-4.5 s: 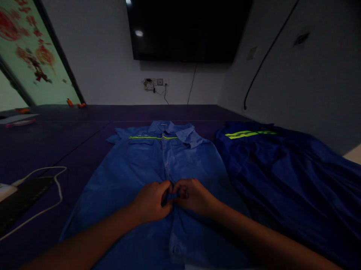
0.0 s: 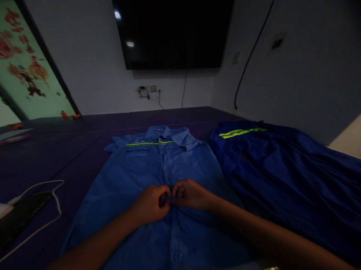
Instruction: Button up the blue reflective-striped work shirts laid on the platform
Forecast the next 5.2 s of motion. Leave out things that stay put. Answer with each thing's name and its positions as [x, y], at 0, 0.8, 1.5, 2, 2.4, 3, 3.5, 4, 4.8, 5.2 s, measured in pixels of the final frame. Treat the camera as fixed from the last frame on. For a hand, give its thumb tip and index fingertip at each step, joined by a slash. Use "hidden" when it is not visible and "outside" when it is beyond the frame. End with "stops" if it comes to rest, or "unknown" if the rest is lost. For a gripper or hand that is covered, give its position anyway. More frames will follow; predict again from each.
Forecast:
left hand: [168, 205]/[170, 203] [169, 207]/[170, 203] [169, 208]/[169, 202] [168, 206]/[169, 202] [183, 226]/[165, 227] [180, 217]/[165, 217] [171, 203]/[159, 204] [164, 215]/[160, 212] [164, 219]/[160, 215] [164, 219]/[160, 215]
right hand: [173, 206]/[173, 200] [175, 208]/[173, 199] [177, 207]/[173, 199] [178, 206]/[174, 200] [177, 202]/[176, 202] [178, 174]/[178, 182] [168, 204]/[170, 205] [166, 215]/[169, 214] [165, 220]/[169, 217] [166, 220]/[170, 217]

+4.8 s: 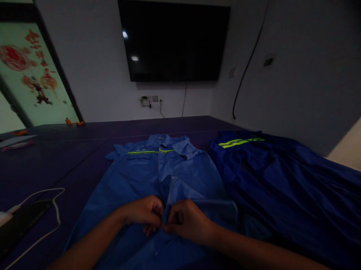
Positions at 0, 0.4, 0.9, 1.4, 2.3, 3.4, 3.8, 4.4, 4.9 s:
left hand: [164, 232]/[160, 227] [164, 231]/[160, 228] [164, 233]/[159, 230] [175, 251]/[159, 236] [171, 238]/[156, 234] [166, 236]/[155, 230] [170, 240]/[153, 229] [170, 243]/[156, 235] [168, 243]/[156, 236]
right hand: [165, 233]/[169, 229] [166, 232]/[170, 229] [169, 233]/[171, 231] [172, 234]/[172, 236] [174, 228]/[170, 235] [170, 229]/[167, 225] [168, 238]/[163, 223] [171, 238]/[165, 227] [169, 236]/[166, 226]

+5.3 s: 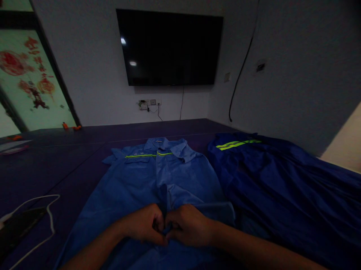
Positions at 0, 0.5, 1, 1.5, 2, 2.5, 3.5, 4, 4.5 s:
left hand: [167, 249]/[153, 241] [165, 248]/[155, 241] [165, 248]/[155, 241] [166, 249]/[156, 241] [165, 248]/[156, 240] [165, 248]/[156, 239] [163, 247]/[154, 240] [170, 252]/[154, 243] [167, 257]/[152, 244]

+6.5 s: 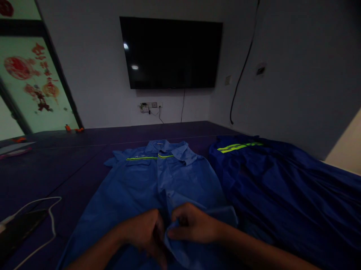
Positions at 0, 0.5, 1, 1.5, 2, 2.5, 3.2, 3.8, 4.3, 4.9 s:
light blue short-sleeved work shirt with thin reflective stripe: [161, 202] [161, 203] [160, 206] [160, 209] [159, 207] [159, 196] stops
right hand: [168, 241]/[175, 236] [174, 215]/[163, 221] [182, 189]/[177, 188] [176, 183]/[173, 174] [162, 163]/[163, 166] [159, 157]/[164, 160] [163, 159]/[161, 158] stops

